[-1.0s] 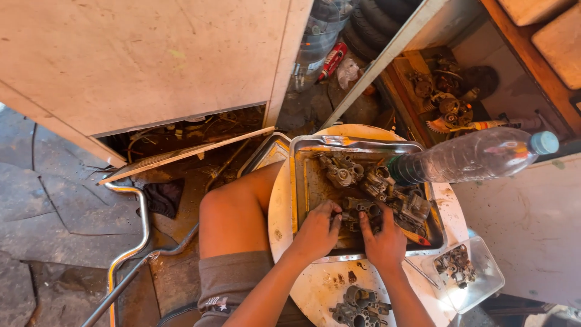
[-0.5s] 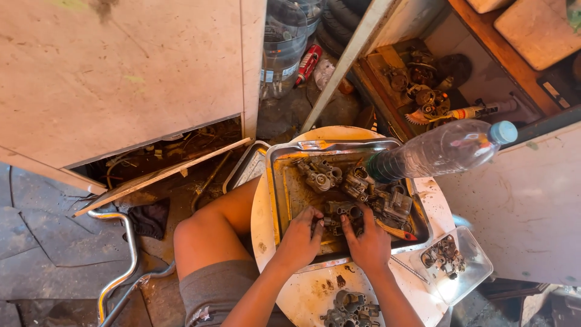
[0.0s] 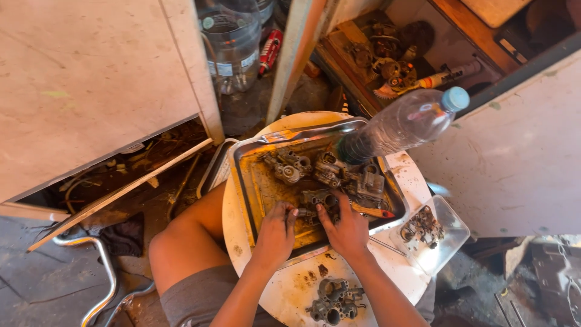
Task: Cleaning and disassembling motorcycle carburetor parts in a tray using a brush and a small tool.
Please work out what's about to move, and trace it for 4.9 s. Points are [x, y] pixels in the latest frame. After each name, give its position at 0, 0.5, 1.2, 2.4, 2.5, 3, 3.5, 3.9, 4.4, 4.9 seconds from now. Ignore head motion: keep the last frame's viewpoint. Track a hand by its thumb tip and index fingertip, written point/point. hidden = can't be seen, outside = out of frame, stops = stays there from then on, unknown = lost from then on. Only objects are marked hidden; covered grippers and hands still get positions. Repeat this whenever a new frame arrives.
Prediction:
left hand: [291, 210]/[294, 211] [293, 212]/[295, 211] [291, 209]/[296, 211] [297, 210]/[297, 206] [296, 210]/[297, 207] [296, 213]/[298, 209] [287, 202]/[297, 213] [275, 203]/[279, 200] [317, 227]/[308, 215] [323, 237]/[315, 226]
right hand: [317, 208]/[332, 195] [319, 208]/[332, 196] [320, 208]/[334, 196] [320, 208]/[334, 196] [321, 208]/[334, 196] [320, 208]/[334, 197] [321, 209]/[333, 197] [325, 208]/[335, 197] [334, 209]/[340, 196] [335, 213]/[339, 201]

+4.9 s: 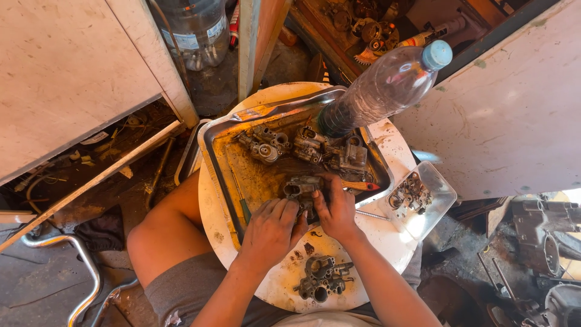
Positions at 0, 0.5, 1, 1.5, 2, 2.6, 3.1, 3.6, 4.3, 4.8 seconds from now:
dark grimy carburetor body: [302, 194] [296, 190] [292, 189] [289, 192] [294, 204] [279, 199] [272, 186] [283, 193] stops
long metal-shaft screwdriver: [382, 217] [382, 217] [382, 217] [382, 217] [382, 217] [377, 189] [396, 203] [377, 195] [355, 200] [360, 215]
left hand: [305, 219]/[296, 208] [276, 200]/[274, 197] [274, 200]/[272, 188] [273, 200]/[272, 193] [312, 230]/[286, 188] [284, 200]/[271, 186] [248, 180]/[255, 178] [269, 183]/[268, 180] [271, 185]/[276, 202] [262, 184]/[269, 183]
right hand: [317, 192]/[320, 179] [298, 193]/[312, 182] [291, 201]/[305, 168] [289, 210]/[292, 182] [304, 216]/[300, 191] [361, 199]/[366, 167] [436, 185]/[447, 171] [388, 196]/[408, 189] [360, 203]/[389, 178] [363, 208]/[399, 176]

